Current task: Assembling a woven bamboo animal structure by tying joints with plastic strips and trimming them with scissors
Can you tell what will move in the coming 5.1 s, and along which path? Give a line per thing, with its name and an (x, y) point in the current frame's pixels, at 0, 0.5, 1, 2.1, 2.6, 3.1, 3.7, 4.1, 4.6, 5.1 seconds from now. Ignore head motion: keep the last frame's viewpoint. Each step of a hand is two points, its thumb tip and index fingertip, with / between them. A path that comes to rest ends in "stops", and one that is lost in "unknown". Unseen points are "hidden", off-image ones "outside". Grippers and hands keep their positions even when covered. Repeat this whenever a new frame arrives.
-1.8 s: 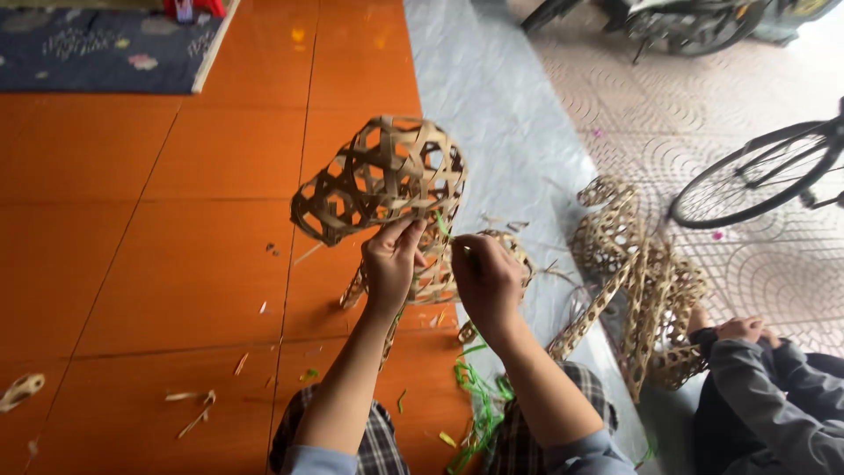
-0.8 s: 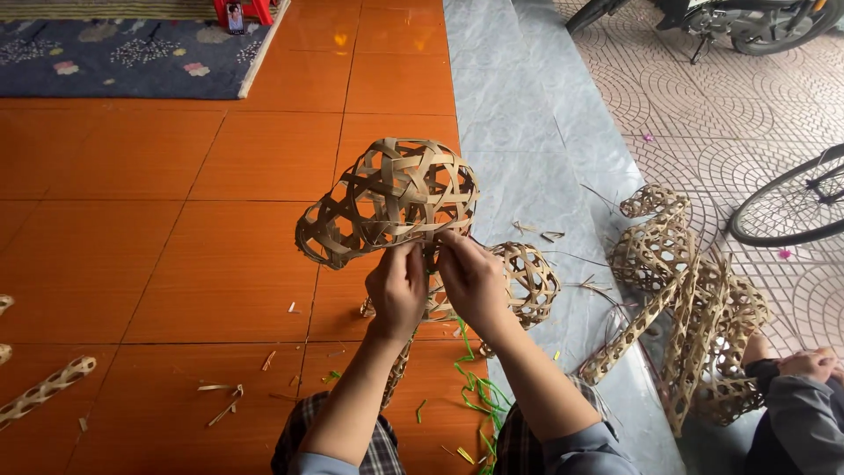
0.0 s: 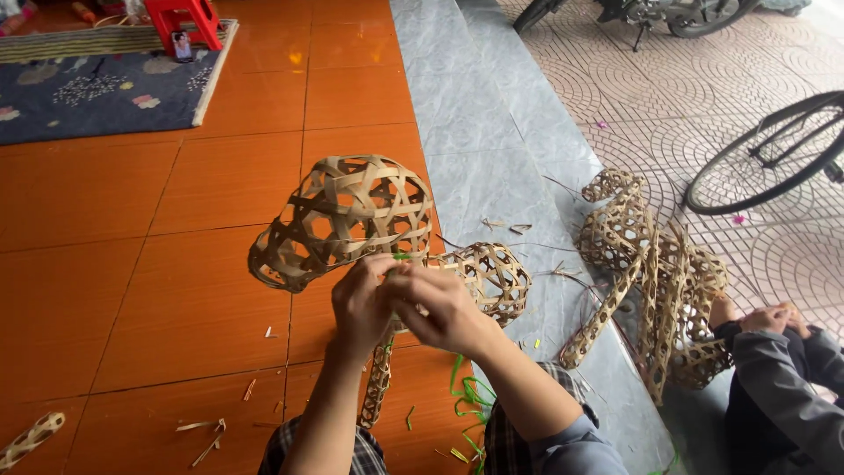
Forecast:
long green plastic strip: (456, 369) (401, 345) (423, 340) (403, 367) (425, 354) (433, 355) (487, 320) (483, 314) (490, 311) (489, 321)
left hand: (406, 268)/(402, 265) (393, 277)/(387, 278) (386, 272)/(384, 281) (404, 295)/(411, 289) (411, 285)/(409, 296) (406, 281)/(411, 269) (409, 282)/(408, 277) (397, 273)/(394, 262) (390, 269)/(395, 273) (386, 290)/(387, 276)
right hand: (390, 296)/(377, 292) (405, 275)/(400, 279) (408, 271)/(384, 267) (415, 277)/(417, 281) (425, 269)/(418, 280) (420, 286)/(422, 284) (429, 285)/(419, 267) (417, 291)/(407, 272) (416, 279)/(400, 275) (404, 279)/(399, 278)

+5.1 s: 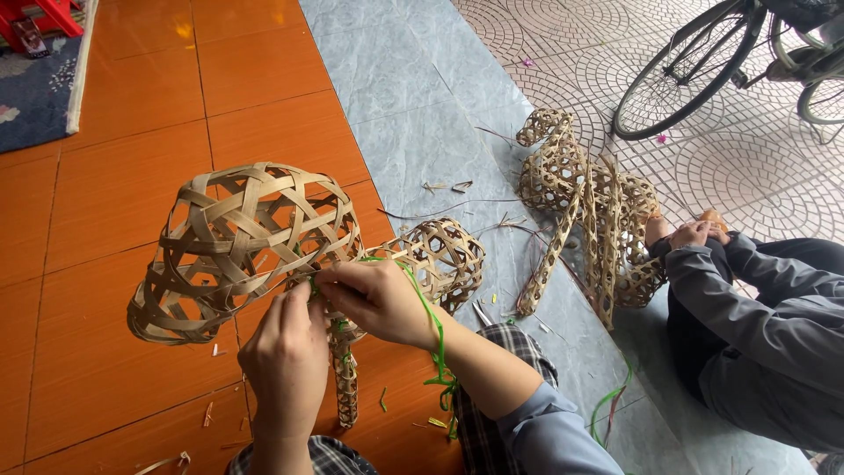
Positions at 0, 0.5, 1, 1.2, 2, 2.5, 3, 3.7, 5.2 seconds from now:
woven bamboo animal: (297, 261) (294, 264) (299, 261) (294, 261) (289, 255) (321, 253) (330, 245) (332, 242) (336, 182)
red-handled scissors: (481, 315) (481, 315) (481, 315) (481, 315) (493, 333) (518, 308) (409, 356) (360, 336) (439, 379)
long green plastic strip: (429, 310) (421, 296) (405, 375) (366, 390) (370, 348) (365, 377) (367, 395) (368, 410) (385, 403)
left hand: (311, 299)/(308, 285) (307, 297)/(316, 315) (332, 285)/(319, 307) (326, 284)/(314, 299) (331, 282)/(324, 292) (328, 299)/(324, 299) (327, 299)/(336, 301) (332, 306)/(338, 304) unknown
right hand: (324, 288)/(319, 287) (326, 263)/(346, 265) (343, 372)/(319, 351) (373, 438)/(349, 435) (504, 356)/(509, 339) (510, 305)/(512, 313) (441, 373)/(438, 366) (379, 318)/(392, 342) (375, 306)/(376, 284)

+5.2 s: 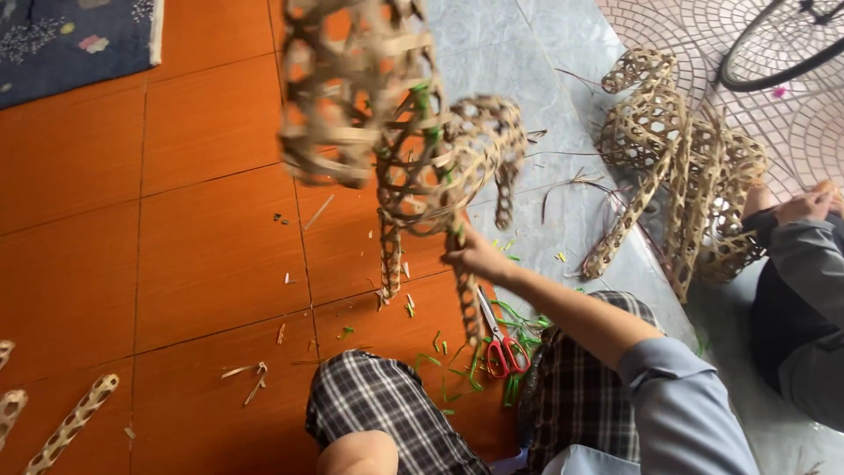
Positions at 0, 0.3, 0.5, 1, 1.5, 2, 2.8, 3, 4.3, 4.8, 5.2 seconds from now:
woven bamboo animal: (409, 132) (480, 139) (475, 146) (470, 151) (467, 157) (467, 162) (464, 184) (463, 180) (463, 174) (460, 154) (467, 144)
right hand: (442, 264)/(444, 242) (488, 228)/(490, 223) (486, 237)/(495, 229) (489, 245)/(493, 231) (491, 244)/(491, 232) (487, 246)/(490, 233) (518, 254)/(513, 233) (514, 259)/(513, 246) (490, 264)/(511, 274) (508, 293)/(501, 285) (515, 250)/(510, 231)

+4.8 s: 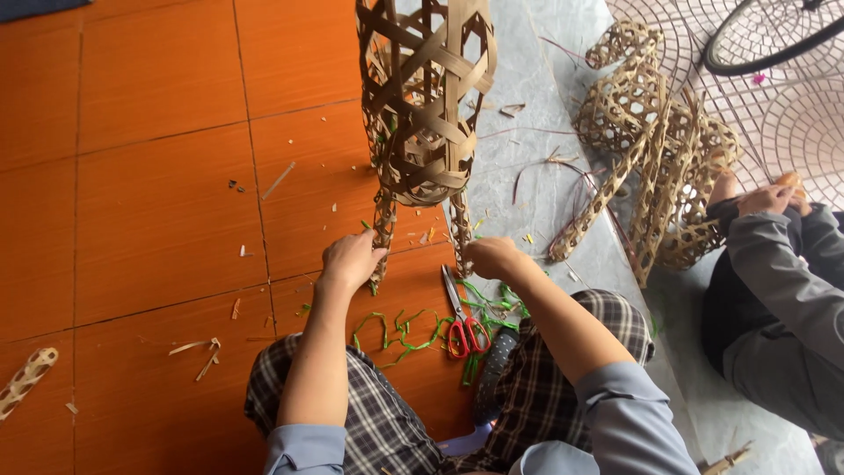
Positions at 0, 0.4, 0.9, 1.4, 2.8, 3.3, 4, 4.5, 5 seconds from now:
woven bamboo animal: (422, 119) (423, 107) (423, 107) (442, 129) (428, 168) (427, 163) (430, 165) (426, 131) (424, 103)
red-handled scissors: (462, 321) (462, 321) (462, 321) (462, 314) (434, 318) (432, 320) (430, 303) (428, 335) (441, 323)
left hand: (382, 250)/(373, 238) (415, 258)/(414, 244) (425, 227)/(430, 223) (413, 159)/(341, 94) (488, 224)/(383, 137) (473, 228)/(397, 162) (477, 250)/(389, 176) (398, 168)/(382, 125) (343, 218)/(344, 218)
right hand: (471, 269)/(465, 259) (478, 225)/(475, 205) (471, 234)/(471, 221) (464, 339)/(464, 331) (444, 327)/(404, 317) (416, 337)/(405, 324) (423, 315)/(407, 299) (420, 348)/(428, 342) (440, 291)/(437, 278)

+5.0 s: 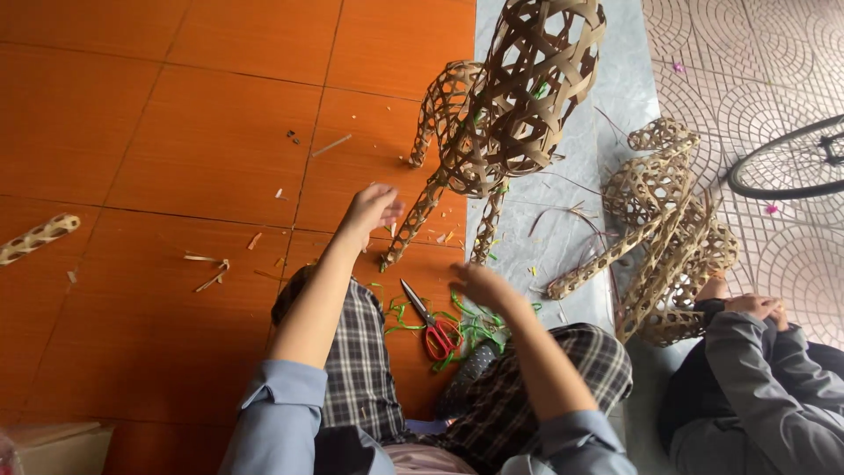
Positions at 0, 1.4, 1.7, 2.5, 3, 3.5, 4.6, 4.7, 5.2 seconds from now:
woven bamboo animal: (501, 119) (486, 147) (489, 144) (487, 143) (487, 121) (436, 137) (445, 130) stops
left hand: (398, 190)/(395, 192) (431, 210)/(411, 192) (428, 206)/(415, 186) (429, 196)/(424, 183) (449, 210)/(443, 201) (440, 214)/(441, 221) (446, 187)/(445, 196) (447, 195)/(446, 199) (448, 208)/(439, 211)
right hand: (451, 288)/(451, 277) (471, 218)/(477, 219) (486, 222)/(485, 221) (472, 227)/(479, 220) (465, 221)/(471, 200) (438, 241)/(451, 232) stops

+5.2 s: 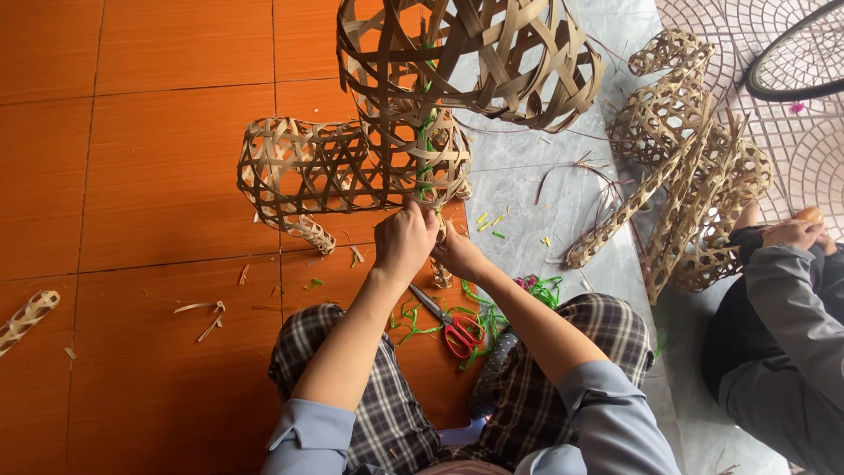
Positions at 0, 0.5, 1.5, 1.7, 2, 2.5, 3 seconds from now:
woven bamboo animal: (409, 132) (396, 151) (402, 133) stops
short green plastic strip: hidden hidden (368, 326) (386, 339) (404, 317) (461, 245) (447, 253)
left hand: (432, 213)/(423, 217) (435, 215)/(417, 211) (361, 244)/(360, 240) (383, 254)/(380, 245) (425, 276)/(435, 266) (459, 260)/(463, 247) (447, 253)/(446, 250)
right hand: (425, 248)/(438, 236) (458, 288)/(470, 269) (381, 338)/(380, 328) (405, 371)/(403, 369) (393, 315)/(400, 314) (460, 252)/(452, 258) (447, 257)/(452, 253)

